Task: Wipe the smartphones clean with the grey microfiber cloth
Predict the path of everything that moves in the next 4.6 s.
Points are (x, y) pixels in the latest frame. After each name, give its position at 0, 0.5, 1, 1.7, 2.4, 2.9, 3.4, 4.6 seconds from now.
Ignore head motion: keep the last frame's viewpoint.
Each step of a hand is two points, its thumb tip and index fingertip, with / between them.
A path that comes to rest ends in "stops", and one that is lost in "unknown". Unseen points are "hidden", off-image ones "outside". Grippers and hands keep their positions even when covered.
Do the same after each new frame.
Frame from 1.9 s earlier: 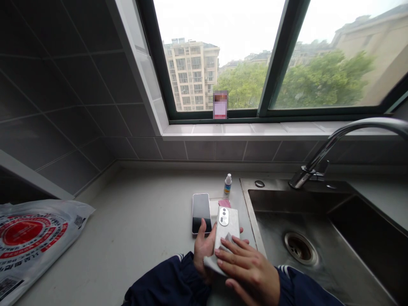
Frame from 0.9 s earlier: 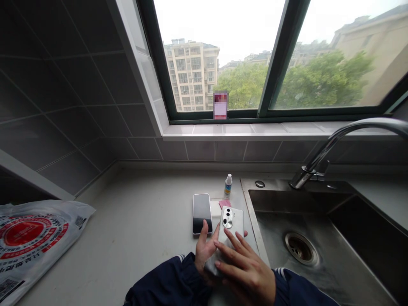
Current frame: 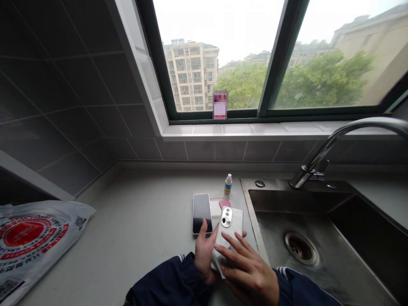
white smartphone: (229, 235) (227, 235) (234, 238) (234, 239) (235, 243) (235, 243) (233, 247) (243, 227)
grey microfiber cloth: (221, 262) (223, 255) (222, 257) (222, 263) (244, 264) (250, 257) (252, 272) (259, 274)
left hand: (206, 219)/(234, 217) (208, 219)/(233, 217) (210, 222)/(237, 221) (209, 222)/(236, 222) (216, 225)/(233, 217) (225, 232)/(227, 215) (227, 243)/(223, 214) (244, 254)/(245, 235)
right hand: (231, 273)/(221, 274) (236, 277)/(224, 259) (226, 282)/(217, 250) (230, 272)/(223, 269) (250, 244)/(237, 238) (240, 245)/(235, 231) (238, 247)/(231, 229) (249, 224)/(245, 222)

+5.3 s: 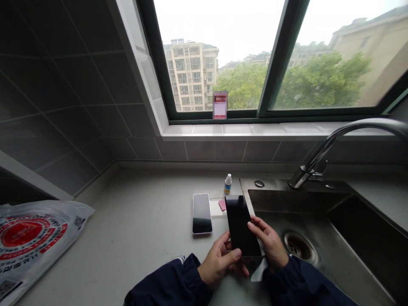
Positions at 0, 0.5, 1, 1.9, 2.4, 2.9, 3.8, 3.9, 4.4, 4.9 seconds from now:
white smartphone: (242, 225) (230, 218) (229, 220) (228, 220) (228, 221) (227, 221) (222, 216) stops
grey microfiber cloth: (258, 270) (255, 267) (257, 271) (257, 268) (257, 270) (257, 270) (249, 261) (249, 261) (253, 265) (251, 263)
left hand: (242, 251)/(243, 234) (231, 236)/(234, 228) (241, 253)/(243, 242) (249, 269)/(257, 283) (248, 267)/(257, 281) (248, 265)/(257, 280) (248, 267)/(258, 280) (248, 267)/(258, 281) (247, 266)/(254, 267) (246, 258)/(255, 268)
right hand: (249, 222)/(247, 216) (241, 229)/(237, 226) (241, 228)/(235, 226) (239, 231)/(236, 223) (238, 235)/(237, 221) (237, 235)/(236, 230) (232, 230)/(232, 217) (232, 231)/(231, 217) (242, 225)/(238, 222) (242, 232)/(237, 224)

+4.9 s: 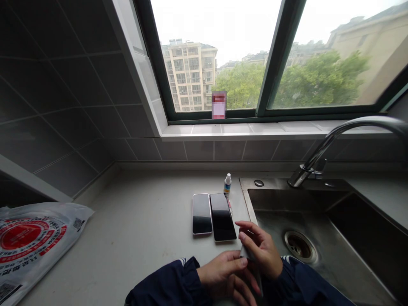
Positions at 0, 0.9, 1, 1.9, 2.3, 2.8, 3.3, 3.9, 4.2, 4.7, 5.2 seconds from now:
lilac smartphone: (202, 213) (202, 213) (202, 213) (202, 213) (202, 213) (202, 213) (202, 213) (202, 213) (202, 213) (202, 214) (192, 216)
grey microfiber cloth: (251, 263) (239, 250) (236, 245) (228, 231) (229, 233) (241, 248) (240, 255) (244, 243) (245, 238) (246, 232) (246, 231)
left hand: (246, 258)/(255, 267) (243, 253)/(249, 265) (238, 247)/(243, 260) (227, 238)/(232, 253) (227, 238)/(232, 253) (221, 235)/(221, 249) (221, 234)/(223, 249) (220, 232)/(222, 222) (206, 217)/(204, 205) (204, 212)/(190, 199) (194, 210)/(191, 210)
right hand: (241, 232)/(237, 224) (242, 241)/(234, 228) (244, 237)/(240, 224) (236, 251)/(233, 253) (239, 249)/(239, 252) (256, 235)/(255, 238) (252, 233)/(250, 235) (246, 241)/(236, 230) unknown

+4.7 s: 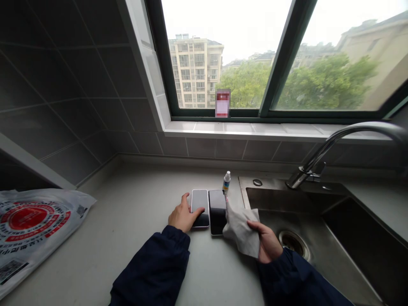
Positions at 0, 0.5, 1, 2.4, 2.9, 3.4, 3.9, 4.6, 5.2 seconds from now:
lilac smartphone: (200, 208) (191, 209) (197, 209) (217, 232) (216, 229) (213, 228) (214, 234) (215, 235) (211, 231)
grey microfiber cloth: (242, 227) (242, 226) (242, 226) (255, 213) (212, 243) (216, 233) (222, 223) (220, 223) (217, 230)
left hand: (202, 206)/(189, 194) (193, 204)/(190, 204) (195, 200)/(202, 200) (203, 212)/(228, 216) (199, 210)/(229, 218) (196, 209)/(225, 212) (203, 213)/(228, 212) (208, 218)/(229, 213) (200, 214)/(219, 208)
right hand: (247, 221)/(238, 217) (250, 217)/(239, 213) (251, 216)/(240, 212) (253, 214)/(249, 208) (209, 272)/(204, 231) (206, 266)/(206, 223) (218, 241)/(218, 212) (218, 240)/(219, 211) (212, 256)/(210, 222)

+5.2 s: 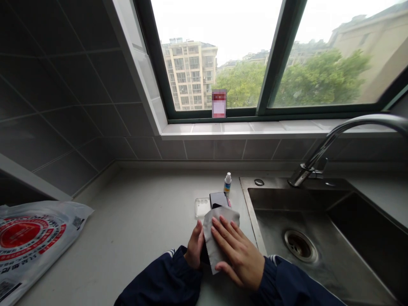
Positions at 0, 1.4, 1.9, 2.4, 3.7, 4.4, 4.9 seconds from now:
lilac smartphone: (214, 239) (205, 225) (212, 224) (217, 239) (221, 215) (212, 222) (201, 215)
grey microfiber cloth: (220, 236) (210, 242) (214, 240) (224, 233) (229, 245) (229, 259) (236, 228)
left hand: (201, 219)/(221, 212) (186, 211)/(205, 202) (192, 213)/(215, 206) (214, 228)/(223, 226) (203, 212)/(206, 212) (211, 233)/(213, 207) (189, 207)/(208, 204)
right hand: (216, 264)/(213, 228) outside/(196, 258) (209, 279)/(206, 238) (217, 255)/(219, 223) (236, 230)/(231, 220) (230, 228)/(221, 231) (252, 211)/(237, 210)

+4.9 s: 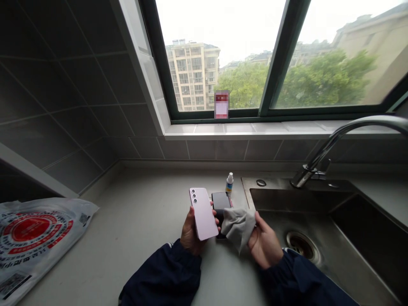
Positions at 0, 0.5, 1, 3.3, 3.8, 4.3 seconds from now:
lilac smartphone: (203, 213) (218, 226) (221, 242) hidden (220, 256) (226, 253)
grey microfiber cloth: (238, 227) (216, 233) (228, 222) (239, 224) (236, 223) (228, 224)
left hand: (192, 206)/(211, 203) (209, 214)/(232, 222) (217, 223)/(232, 219) unknown
right hand: (254, 210)/(239, 209) (221, 277)/(210, 240) (224, 251)/(224, 218) (227, 251)/(220, 238) (224, 257)/(214, 241) (240, 236)/(233, 217)

